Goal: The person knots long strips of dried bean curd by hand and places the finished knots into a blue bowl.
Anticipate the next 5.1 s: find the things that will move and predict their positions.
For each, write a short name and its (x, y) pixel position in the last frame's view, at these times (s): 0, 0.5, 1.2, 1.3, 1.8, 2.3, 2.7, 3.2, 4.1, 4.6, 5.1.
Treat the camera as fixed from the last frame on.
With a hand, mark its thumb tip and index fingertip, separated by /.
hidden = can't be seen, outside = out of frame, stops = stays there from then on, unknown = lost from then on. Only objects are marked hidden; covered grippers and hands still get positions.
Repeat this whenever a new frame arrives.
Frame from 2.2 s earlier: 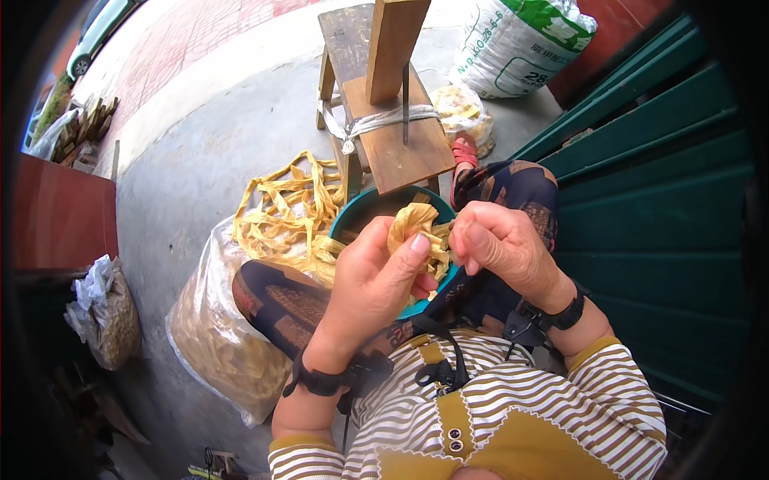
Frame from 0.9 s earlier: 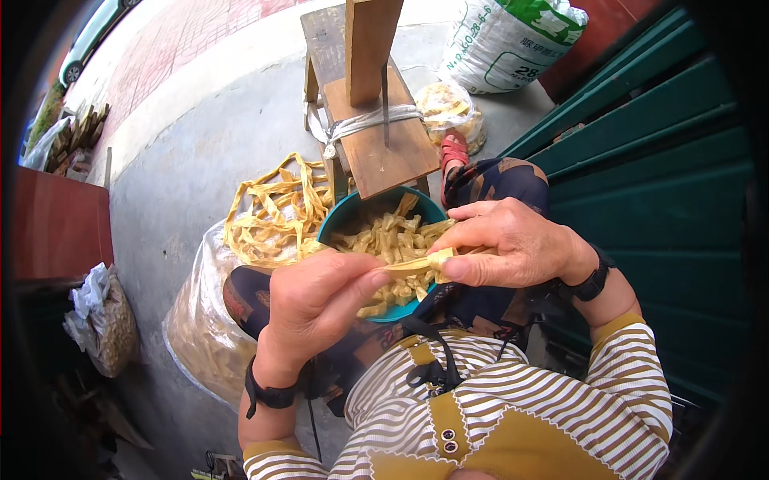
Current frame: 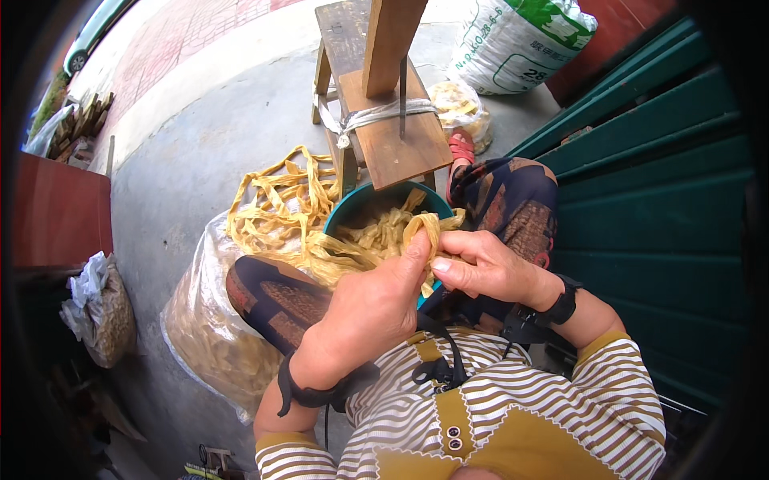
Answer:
short yellow bean curd strip: (423, 230) (425, 274) (407, 290) (405, 303) (399, 287) (393, 282) (403, 275) (428, 335) (376, 127) hidden hidden
left hand: (416, 274)/(426, 228) (396, 249)/(383, 232) (391, 288)/(377, 267) (389, 304)/(381, 277) (398, 302)/(387, 269) (353, 286)/(348, 297) (374, 280)/(379, 272) (410, 335)/(395, 342) (373, 126)/(356, 138) (356, 218)/(356, 194) (356, 242)/(356, 239)
right hand: (436, 263)/(422, 260) (433, 293)/(414, 280) (418, 313)/(436, 306) (415, 321)/(434, 314) (418, 309)/(441, 300) (436, 296)/(456, 283) (444, 278)/(438, 267) (460, 330)/(465, 319) (436, 121)/(447, 133) (434, 178)/(421, 205) (453, 211)/(454, 223)

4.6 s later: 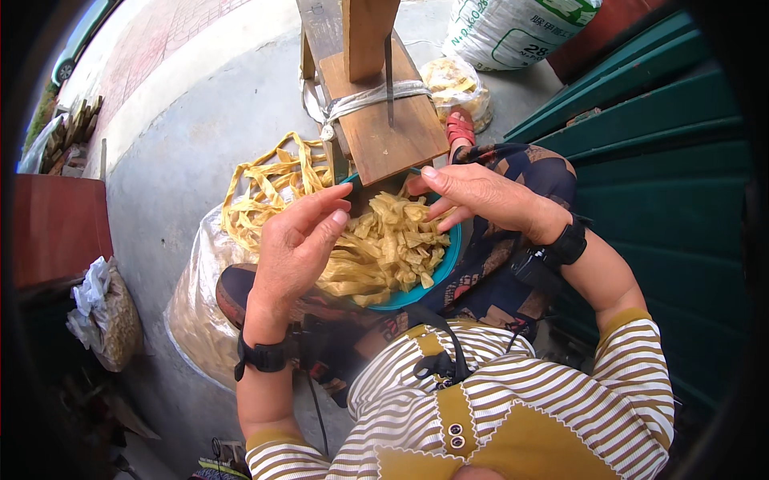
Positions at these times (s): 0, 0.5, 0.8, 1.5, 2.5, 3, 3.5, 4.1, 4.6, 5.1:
long yellow bean curd strip: hidden (350, 271) (346, 269) (233, 257) (408, 293) (400, 266) (424, 246) (433, 273) (426, 269) (440, 278)
left hand: (345, 216)/(345, 187) (352, 232)/(352, 229) (346, 245)/(343, 243) (109, 276)/(108, 256) (398, 284)/(405, 265) (413, 277)/(402, 262) (402, 247)/(403, 228) (375, 282)/(382, 264) (413, 286)/(410, 259) (408, 300)/(400, 291)
right hand: (430, 168)/(418, 195) (453, 200)/(454, 212) (444, 216)/(446, 220) (383, 314)/(373, 296) (447, 294)/(432, 298) (432, 257)/(429, 230) (450, 247)/(399, 230) (499, 243)/(480, 279) (455, 254)/(453, 292) (473, 252)/(453, 242)

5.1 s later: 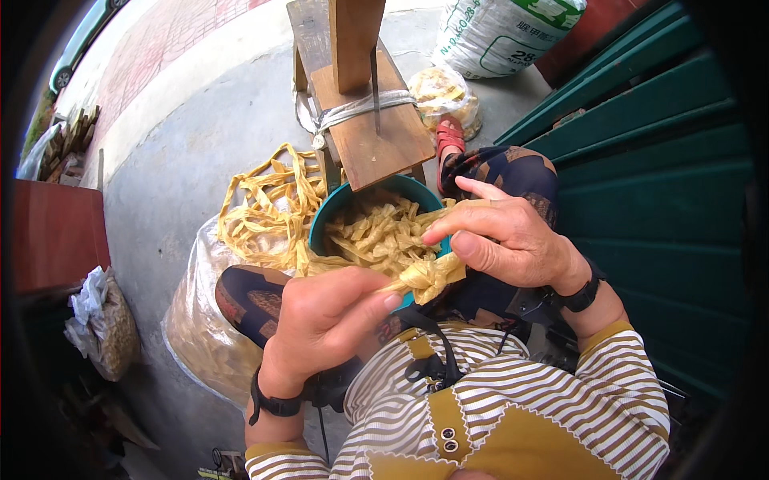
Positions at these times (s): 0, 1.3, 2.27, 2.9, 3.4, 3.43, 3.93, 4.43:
long yellow bean curd strip: (423, 277) (408, 271) (412, 296) (390, 192) (340, 128) (339, 134) (431, 190) (421, 285)
left hand: (393, 299)/(386, 291) (418, 291)/(411, 240) (387, 329)/(383, 322) (375, 205)/(363, 197) (340, 133)/(330, 145) (347, 137)/(336, 148) (357, 267)/(370, 255) (419, 292)/(412, 235)
right hand: (453, 250)/(436, 243) (428, 256)/(440, 288) (480, 237)/(485, 273) (431, 193)/(429, 186) (418, 128)/(427, 127) (418, 131)/(424, 130) (503, 137)/(463, 148) (434, 247)/(420, 254)

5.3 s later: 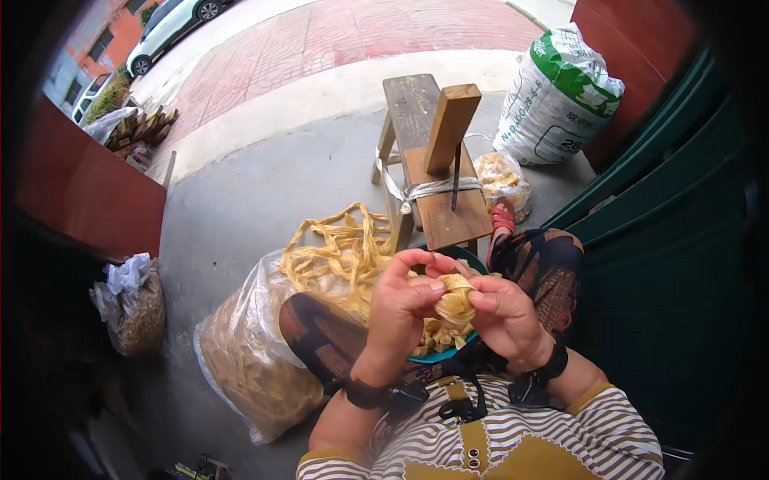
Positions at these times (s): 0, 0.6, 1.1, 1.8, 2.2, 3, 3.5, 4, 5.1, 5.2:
long yellow bean curd strip: (454, 300) (457, 294) (464, 292) (472, 357) (452, 370) (443, 332) (451, 375) (455, 233) (507, 271) (496, 319)
left hand: (436, 284)/(430, 254) (451, 306)/(453, 302) (439, 316)/(436, 297) (441, 358)/(463, 342) (416, 379)/(424, 363) (444, 363)/(437, 352) (437, 380)/(427, 378) (440, 236)/(431, 234) (444, 331)/(451, 324) (449, 314)/(449, 307)
right hand: (474, 294)/(448, 291) (476, 300)/(479, 318) (501, 278)/(488, 294) (473, 347)/(469, 384) (484, 366)/(500, 387) (458, 348)/(455, 361) (466, 376)/(478, 375) (479, 238)/(479, 231) (571, 234)/(541, 241) (554, 297)/(528, 292)

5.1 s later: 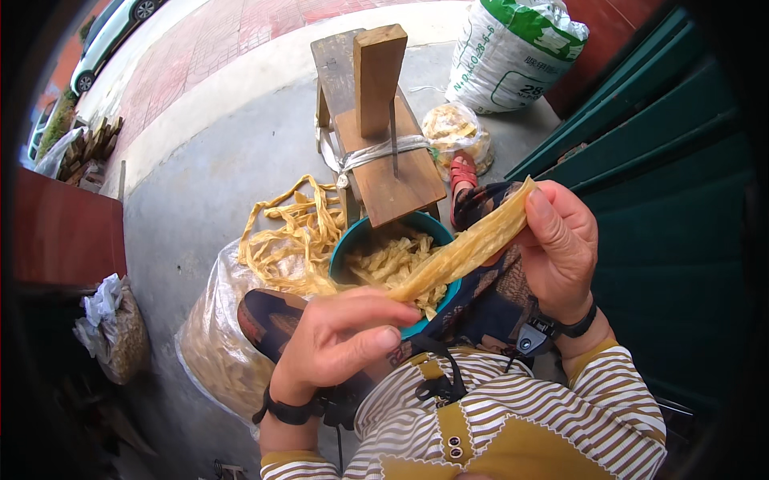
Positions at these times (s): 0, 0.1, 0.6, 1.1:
long yellow bean curd strip: (463, 252) (454, 311) (423, 312) (425, 260)
left hand: (395, 327)/(404, 315) (399, 306)/(402, 292) (430, 321)/(416, 288) (412, 279)/(410, 253)
right hand: (544, 202)/(504, 212) (525, 290)/(490, 281) (436, 286)/(427, 295) (430, 274)/(412, 250)

